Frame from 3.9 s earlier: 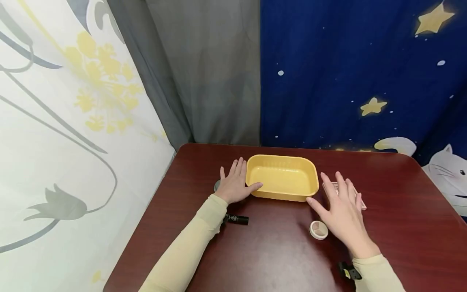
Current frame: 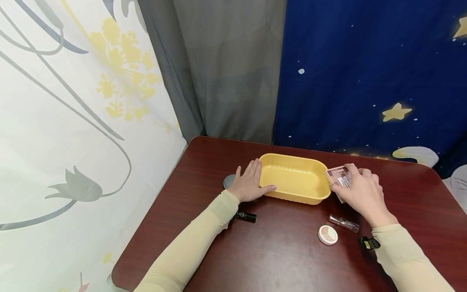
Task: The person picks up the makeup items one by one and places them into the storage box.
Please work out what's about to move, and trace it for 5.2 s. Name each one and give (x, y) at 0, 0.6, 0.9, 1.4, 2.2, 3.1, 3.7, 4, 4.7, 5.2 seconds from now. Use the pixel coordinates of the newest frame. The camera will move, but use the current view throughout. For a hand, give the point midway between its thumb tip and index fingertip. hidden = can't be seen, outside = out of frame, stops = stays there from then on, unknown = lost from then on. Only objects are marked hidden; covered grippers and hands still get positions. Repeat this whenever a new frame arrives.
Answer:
rectangular eyeshadow palette: (343, 179) (327, 174) (320, 174) (309, 176) (303, 181) (301, 186) stops
right hand: (334, 176) (320, 174) (314, 173) (304, 174) (295, 181) (292, 185) (292, 187) (292, 187) (289, 186) (295, 180)

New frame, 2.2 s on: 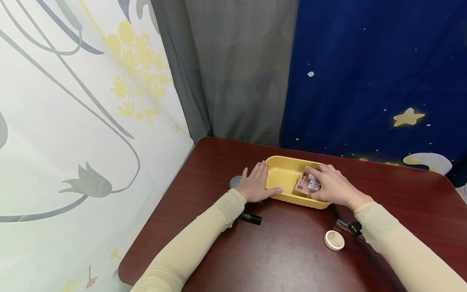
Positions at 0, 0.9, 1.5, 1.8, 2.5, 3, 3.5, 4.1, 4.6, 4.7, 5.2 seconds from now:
right hand: (302, 183) (299, 188) (299, 190) (299, 190) (295, 188) (302, 183) (318, 186) (340, 211) (339, 220) (339, 222) (342, 227)

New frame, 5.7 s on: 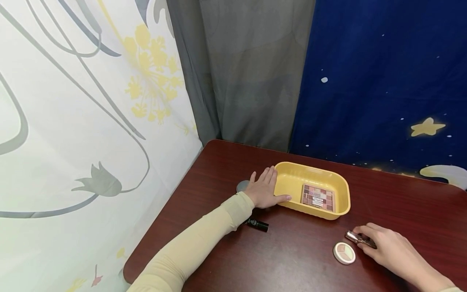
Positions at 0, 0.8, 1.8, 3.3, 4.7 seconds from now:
lip gloss tube with silver cap: (361, 240) (362, 235) (361, 224) (340, 194) (326, 186)
right hand: (354, 241) (353, 236) (353, 226) (333, 197) (317, 186)

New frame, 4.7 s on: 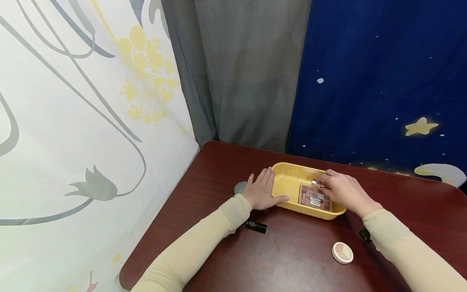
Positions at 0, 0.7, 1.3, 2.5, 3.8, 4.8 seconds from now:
right hand: (315, 186) (315, 184) (316, 183) (317, 184) (333, 205) (333, 248)

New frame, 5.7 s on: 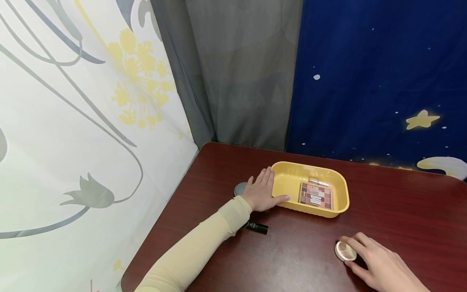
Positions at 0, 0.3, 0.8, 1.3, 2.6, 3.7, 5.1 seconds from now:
round white concealer compact: (345, 251) (346, 251) (346, 252) (348, 253) (337, 221) (319, 190) (290, 196)
right hand: (338, 257) (339, 256) (339, 258) (339, 259) (332, 224) (314, 190) (284, 196)

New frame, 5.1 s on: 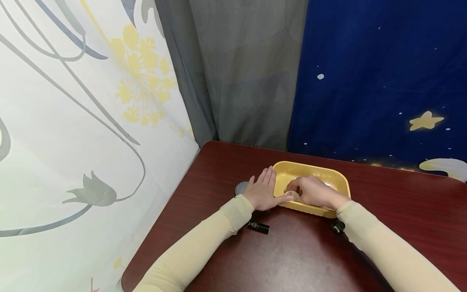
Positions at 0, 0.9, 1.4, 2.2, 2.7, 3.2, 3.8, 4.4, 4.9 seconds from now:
round white concealer compact: (292, 196) (283, 195) stops
right hand: (285, 196) (278, 196) (277, 196) (281, 191) (295, 183) (318, 180) (327, 189) (328, 192) (329, 193)

